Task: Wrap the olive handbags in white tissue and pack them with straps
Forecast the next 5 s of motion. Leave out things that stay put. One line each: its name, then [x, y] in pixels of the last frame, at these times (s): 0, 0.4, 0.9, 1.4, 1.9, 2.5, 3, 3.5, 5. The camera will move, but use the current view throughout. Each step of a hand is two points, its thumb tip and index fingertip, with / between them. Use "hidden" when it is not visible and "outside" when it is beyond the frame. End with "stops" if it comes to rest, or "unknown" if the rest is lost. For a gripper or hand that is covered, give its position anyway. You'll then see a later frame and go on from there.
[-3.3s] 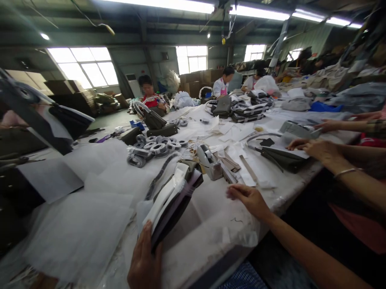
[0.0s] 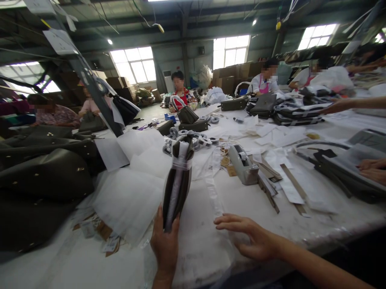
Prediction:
olive handbag wrapped in white tissue: [178, 185] [231, 198] [249, 221] [247, 248] [249, 239] [242, 225] [237, 217] [238, 217] [233, 219]
long white tissue strip: [217, 213] [236, 255] [247, 288] hidden hidden [204, 192] [203, 205] outside [204, 207]
left hand: [174, 215]/[159, 205] [198, 232]/[201, 219] [220, 255]/[229, 245] [226, 288]/[235, 279] [225, 282]/[235, 266] [229, 266]/[237, 252] [224, 253]/[232, 239] [223, 255]/[232, 241] [224, 257]/[232, 243]
right hand: [240, 245]/[217, 231] outside/[244, 279] [243, 232]/[231, 217] [252, 246]/[240, 233] [211, 208]/[202, 197] [201, 185]/[203, 189] outside/[243, 272] outside [206, 202]/[204, 201]

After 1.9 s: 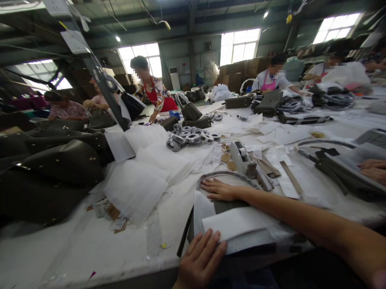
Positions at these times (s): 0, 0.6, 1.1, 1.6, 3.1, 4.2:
olive handbag wrapped in white tissue: [240, 222] [235, 211] [231, 205] [232, 205] [227, 207] [231, 208]
long white tissue strip: hidden [203, 184] [201, 193] [228, 265] [202, 196] [211, 213]
left hand: [215, 255]/[225, 244] [220, 244]/[228, 233] [217, 234]/[225, 223] [216, 236]/[224, 225] [217, 237]/[224, 226] [215, 239]/[219, 229]
right hand: [208, 198]/[201, 188] [201, 177]/[202, 181] [248, 267]/[233, 250] [239, 277]/[229, 275] [203, 190]/[202, 190] [224, 224]/[214, 227]

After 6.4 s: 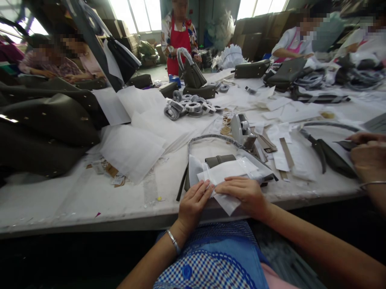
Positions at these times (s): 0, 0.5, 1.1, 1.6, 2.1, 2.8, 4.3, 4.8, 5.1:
long white tissue strip: [226, 199] [208, 178] [206, 175] stops
left hand: [207, 197]/[213, 187] [205, 196]/[210, 191] [205, 192]/[213, 180] [200, 191]/[211, 180] [200, 192]/[212, 180] [200, 193]/[212, 181] [203, 191]/[209, 181] stops
right hand: [224, 192]/[215, 193] [208, 177]/[208, 179] [205, 168]/[208, 166] [250, 125]/[250, 126] [248, 116]/[248, 122] [254, 143]/[256, 146] [209, 174]/[209, 172] [208, 175]/[207, 172] [206, 172]/[205, 168]

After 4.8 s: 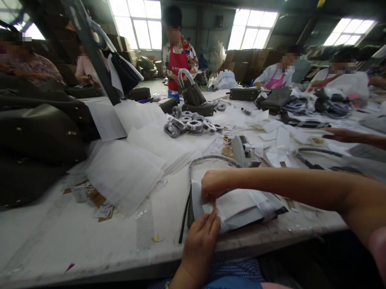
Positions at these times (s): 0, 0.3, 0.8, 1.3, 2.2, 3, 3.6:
left hand: [214, 228]/[221, 218] [213, 227]/[219, 215] [217, 227]/[220, 215] [215, 226]/[220, 216] [219, 229]/[221, 218] [212, 229]/[219, 218] [219, 243]/[229, 232]
right hand: [215, 206]/[213, 201] [212, 202]/[211, 197] [211, 198]/[208, 194] [209, 195]/[206, 189] [193, 190]/[191, 186] unknown

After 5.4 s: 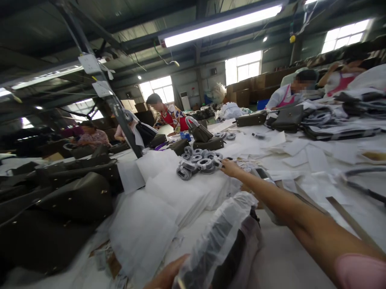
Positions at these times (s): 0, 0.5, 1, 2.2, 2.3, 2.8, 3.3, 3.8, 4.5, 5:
olive handbag wrapped in white tissue: hidden [230, 288] outside [240, 279] [235, 274] outside outside outside outside outside
coiled strap wrapped in tissue: [218, 162] [274, 186] outside [211, 235] [208, 232] [208, 247] [228, 255] [224, 254] [223, 251] [230, 263]
brown and white paper strip: [351, 222] [351, 222] [351, 222] [354, 226] [352, 221] [266, 253] [232, 269] outside outside [215, 284]
right hand: [219, 167]/[219, 163] [270, 199]/[267, 191] outside/[212, 281] [356, 227]/[365, 231] [357, 223]/[365, 228] outside [231, 284]/[219, 269] outside outside outside/[208, 266]

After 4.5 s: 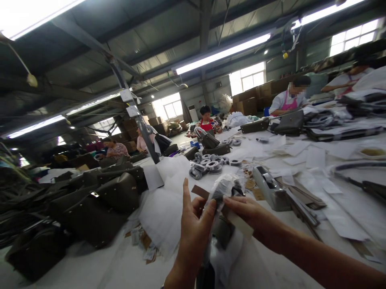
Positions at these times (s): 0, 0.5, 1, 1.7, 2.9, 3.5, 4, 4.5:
olive handbag wrapped in white tissue: [222, 237] [226, 240] [228, 243] [225, 246] [227, 238] [223, 219] [222, 216] [222, 222]
coiled strap wrapped in tissue: [220, 194] [223, 198] [225, 200] [225, 200] [220, 198] [209, 201] stops
brown and white paper strip: [223, 210] [216, 211] [217, 210] [215, 206] [217, 204] [208, 201] stops
left hand: [213, 197]/[186, 182] [217, 206]/[213, 197] [216, 210]/[219, 203] [210, 214]/[216, 200] [220, 209]/[216, 196] [211, 202]/[201, 193] stops
right hand: [224, 197]/[217, 209] [220, 211]/[212, 204] [220, 212]/[214, 207] [215, 212]/[215, 208] [223, 211]/[216, 206] [273, 176]/[277, 186] [283, 194]/[285, 198] [275, 200]/[276, 199]

